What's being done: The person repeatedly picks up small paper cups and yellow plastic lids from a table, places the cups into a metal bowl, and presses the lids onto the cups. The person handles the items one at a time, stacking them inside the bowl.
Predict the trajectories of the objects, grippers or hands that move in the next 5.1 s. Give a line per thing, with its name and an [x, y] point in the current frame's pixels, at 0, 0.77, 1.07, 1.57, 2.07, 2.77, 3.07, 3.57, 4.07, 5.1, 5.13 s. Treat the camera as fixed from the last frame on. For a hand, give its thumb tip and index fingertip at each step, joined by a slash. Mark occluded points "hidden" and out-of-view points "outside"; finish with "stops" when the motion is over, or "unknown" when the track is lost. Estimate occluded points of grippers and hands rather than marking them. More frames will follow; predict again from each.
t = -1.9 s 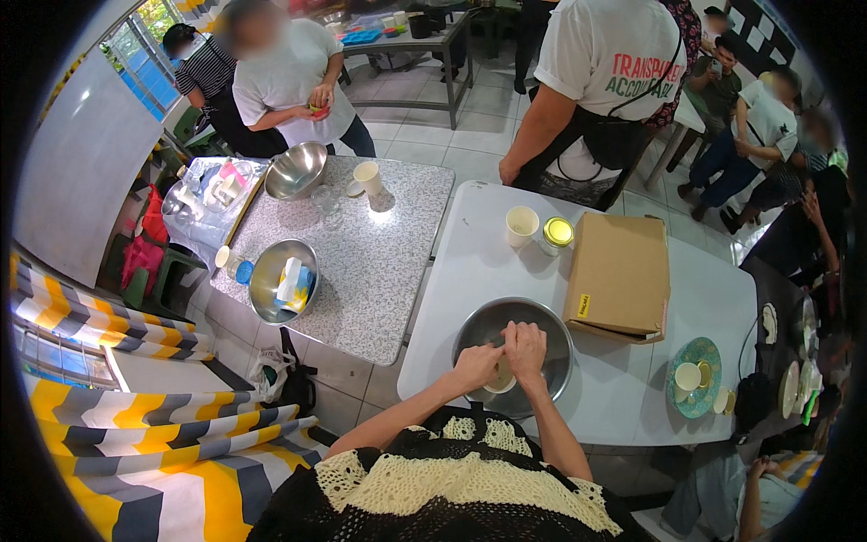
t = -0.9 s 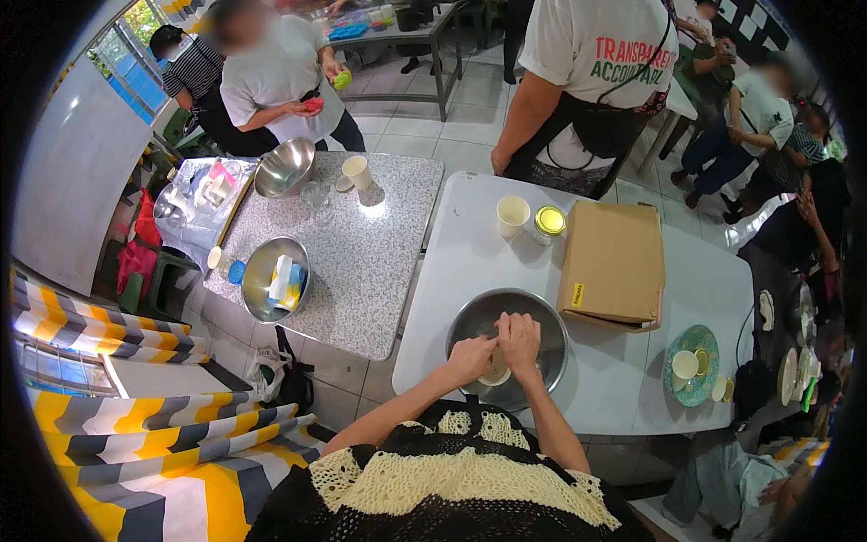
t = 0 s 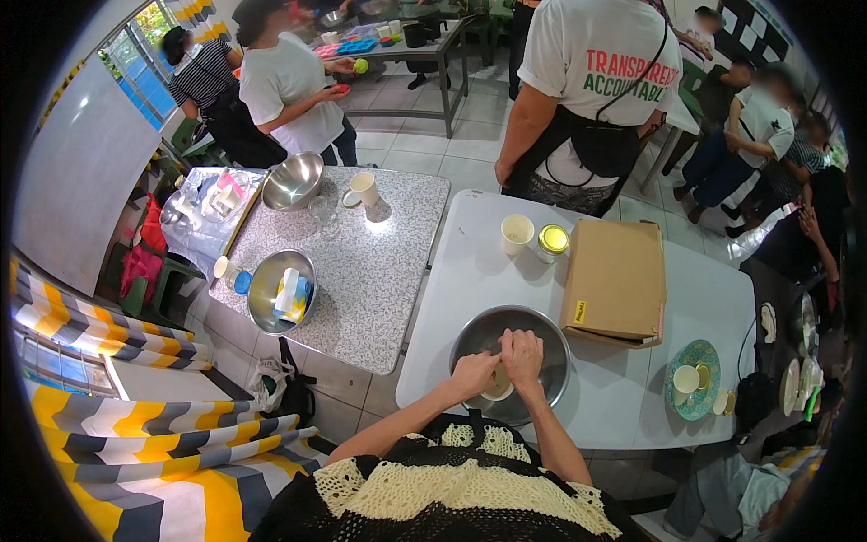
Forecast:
white paper cup: [497, 383] [498, 384] [498, 384] [497, 383] [498, 384] [495, 384] [485, 369] [499, 359] [498, 337] [485, 347] [484, 346]
left hand: [489, 375]/[494, 362] [489, 375]/[495, 361] [489, 375]/[495, 362] [491, 375]/[496, 363] [491, 376]/[493, 364] [489, 376]/[498, 360] [475, 362]/[494, 329] [486, 346]/[497, 310] [507, 373]/[507, 356] [498, 369]/[493, 362] [500, 367]/[496, 360]
right hand: [505, 334]/[507, 344] [506, 334]/[507, 344] [506, 334]/[507, 345] [506, 334]/[504, 344] [505, 335]/[505, 344] [505, 334]/[501, 345] [512, 331]/[505, 335] [487, 377]/[505, 327] [489, 367]/[506, 326] [487, 373]/[494, 335] [487, 373]/[494, 335]

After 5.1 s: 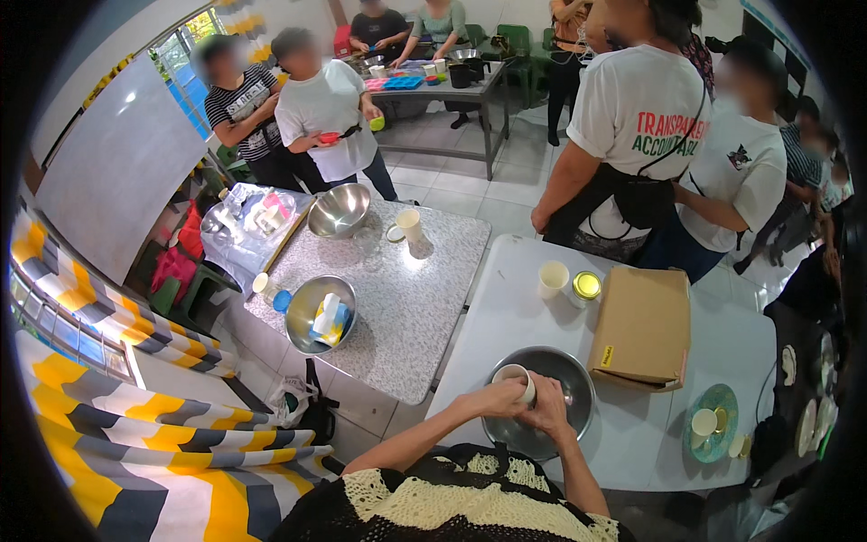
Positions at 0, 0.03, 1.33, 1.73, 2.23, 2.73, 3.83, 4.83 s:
left hand: [525, 406]/[521, 400] [527, 405]/[524, 398] [520, 413]/[516, 407] [521, 413]/[520, 407] [505, 402]/[515, 398] [511, 399]/[516, 393] [519, 382]/[518, 375] [518, 384]/[518, 375]

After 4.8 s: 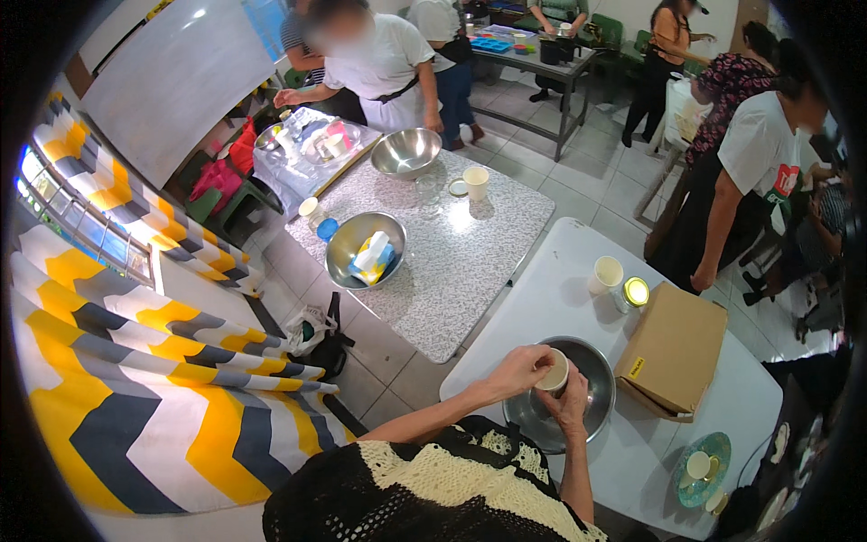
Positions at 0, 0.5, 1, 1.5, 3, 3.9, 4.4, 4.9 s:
left hand: [548, 369]/[549, 361] [547, 375]/[547, 370] [543, 380]/[548, 374] [543, 382]/[551, 378] [552, 354]/[566, 345] [543, 382]/[544, 383] stops

